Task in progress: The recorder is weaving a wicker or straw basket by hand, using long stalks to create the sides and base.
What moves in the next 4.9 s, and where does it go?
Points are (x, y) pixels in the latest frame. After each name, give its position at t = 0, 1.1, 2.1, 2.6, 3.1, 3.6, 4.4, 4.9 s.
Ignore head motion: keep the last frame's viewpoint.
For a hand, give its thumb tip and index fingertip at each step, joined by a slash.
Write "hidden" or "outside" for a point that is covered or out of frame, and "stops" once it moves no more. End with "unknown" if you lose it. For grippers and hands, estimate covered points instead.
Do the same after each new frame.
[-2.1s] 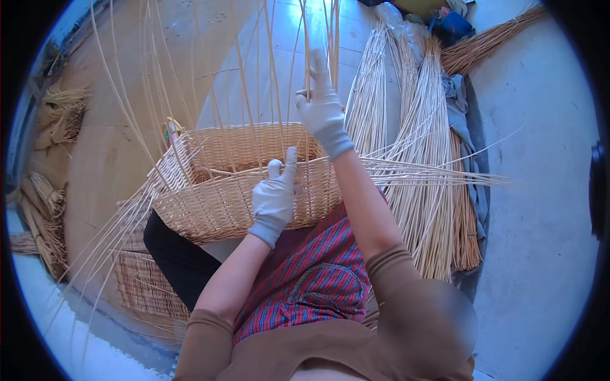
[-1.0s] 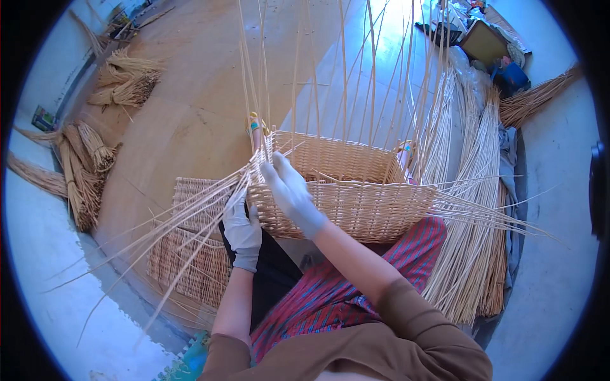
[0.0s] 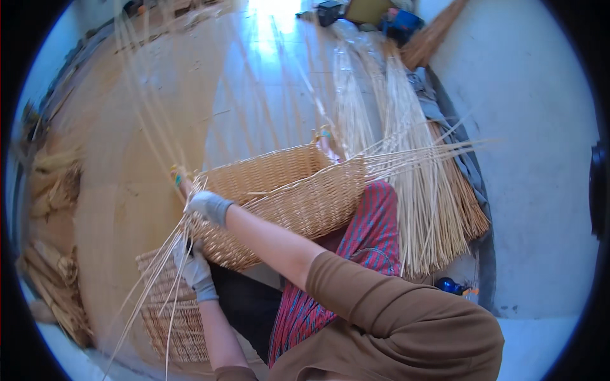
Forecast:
left hand: (199, 241)/(186, 232) (200, 241)/(190, 231) (193, 235)/(191, 229) (197, 241)/(190, 239) (200, 244)/(192, 240) (213, 231)/(213, 211) (228, 231)/(218, 224) (266, 215)/(251, 188)
right hand: (185, 214)/(185, 211) (204, 205)/(197, 188) (189, 193)/(193, 191) (187, 189)/(179, 202) (259, 196)/(252, 201) (264, 198)/(261, 199) (283, 203)/(278, 196) (260, 165)/(254, 161)

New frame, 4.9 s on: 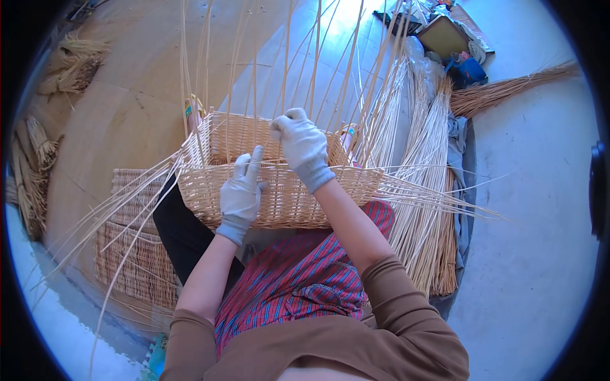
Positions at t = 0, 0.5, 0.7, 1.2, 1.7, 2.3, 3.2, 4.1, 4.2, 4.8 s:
left hand: (262, 184)/(261, 151) (257, 191)/(262, 164) (244, 189)/(240, 161) (181, 187)/(175, 184) (170, 183)/(171, 179) (171, 199)/(168, 189) (194, 168)/(186, 152) (212, 178)/(201, 151) (210, 178)/(202, 151) (239, 190)/(234, 152)
right hand: (281, 132)/(277, 125) (288, 179)/(284, 159) (259, 185)/(259, 157) (245, 216)/(243, 195) (164, 232)/(147, 213) (142, 216)/(136, 206) (222, 128)/(229, 114) (224, 161)/(230, 164) (224, 161)/(229, 165) (255, 100)/(262, 66)

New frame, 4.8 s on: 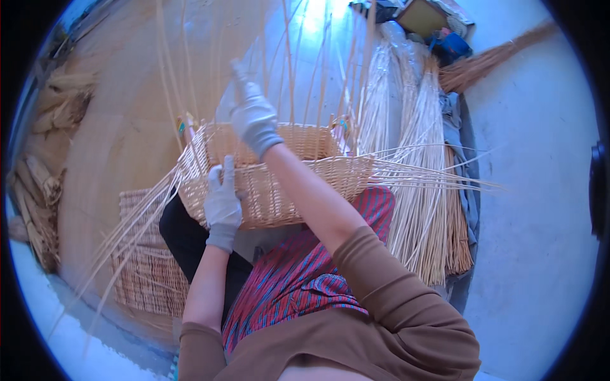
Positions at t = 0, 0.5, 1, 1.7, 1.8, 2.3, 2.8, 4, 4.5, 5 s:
long thin wicker stalk: hidden hidden hidden (172, 327) (159, 321) (180, 257) (350, 151) (375, 176) (365, 172) hidden
left hand: (239, 194)/(228, 159) (225, 229)/(217, 217) (256, 338)/(254, 335) (178, 327)/(175, 325) (167, 320)/(164, 316) (229, 285)/(226, 283) (175, 270)/(164, 258) (307, 184)/(316, 157) (328, 184)/(334, 159) (271, 193)/(277, 164)
right hand: (240, 108)/(240, 75) (283, 185)/(279, 179) (221, 301)/(198, 297) (226, 297)/(215, 294) (206, 304)/(193, 300) (203, 271)/(178, 261) (351, 174)/(351, 166) (372, 156)/(371, 154) (375, 192)/(375, 181) (314, 138)/(328, 111)

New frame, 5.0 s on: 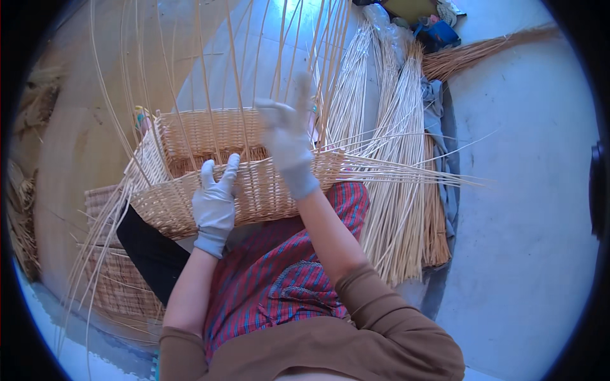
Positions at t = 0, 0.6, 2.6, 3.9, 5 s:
left hand: (227, 191)/(232, 158) (275, 183)/(274, 147) (239, 169)/(226, 159) (155, 215)/(148, 205) (219, 188)/(213, 153)
right hand: (272, 128)/(288, 95) (291, 114)/(292, 104) (254, 140)/(259, 137) (175, 179)/(171, 170) (244, 107)/(258, 79)

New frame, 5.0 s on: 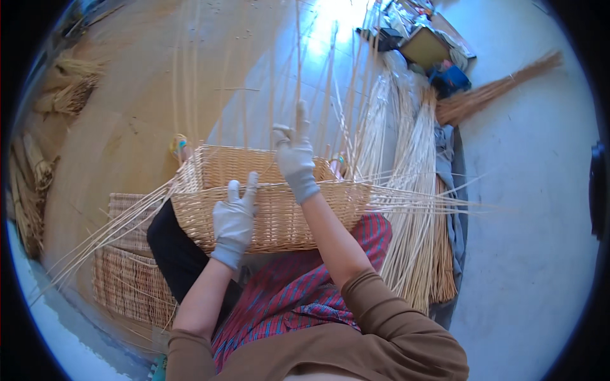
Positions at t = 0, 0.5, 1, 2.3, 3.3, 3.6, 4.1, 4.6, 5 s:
left hand: (253, 209)/(253, 176) (247, 210)/(249, 177) (294, 208)/(298, 178) (190, 186)/(183, 177) (279, 207)/(275, 178) (281, 207)/(283, 183) (285, 217)/(292, 205) (186, 208)/(171, 193) (197, 213)/(188, 196)
right hand: (287, 139)/(301, 116) (269, 116)/(268, 82) (316, 156)/(314, 128) (214, 143)/(217, 126) (304, 164)/(303, 150) (339, 180)/(340, 164) (333, 176)/(331, 170) (217, 154)/(215, 140) (249, 189)/(243, 190)

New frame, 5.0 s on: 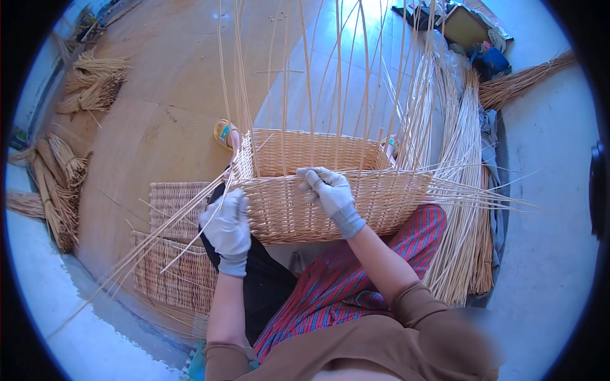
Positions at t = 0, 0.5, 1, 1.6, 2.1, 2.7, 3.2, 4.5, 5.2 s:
rectangular wicker basket: (326, 185) (323, 184) (320, 182) (318, 183) (326, 180) (328, 183) (327, 183) (313, 186) (323, 184)
left hand: (253, 203)/(243, 186) (275, 200)/(268, 173) (286, 194)/(281, 181) (231, 197)/(225, 194) (242, 180)/(234, 176) (293, 196)/(290, 169) (341, 197)/(345, 171) (273, 198)/(259, 174) (328, 195)/(319, 166)
right hand: (308, 177)/(301, 178) (324, 158)/(329, 126) (348, 165)/(356, 137) (225, 243)/(207, 228) (260, 141)/(258, 115) (325, 138)/(332, 111) (364, 144)/(376, 119) (300, 169)/(300, 165) (340, 150)/(344, 128)

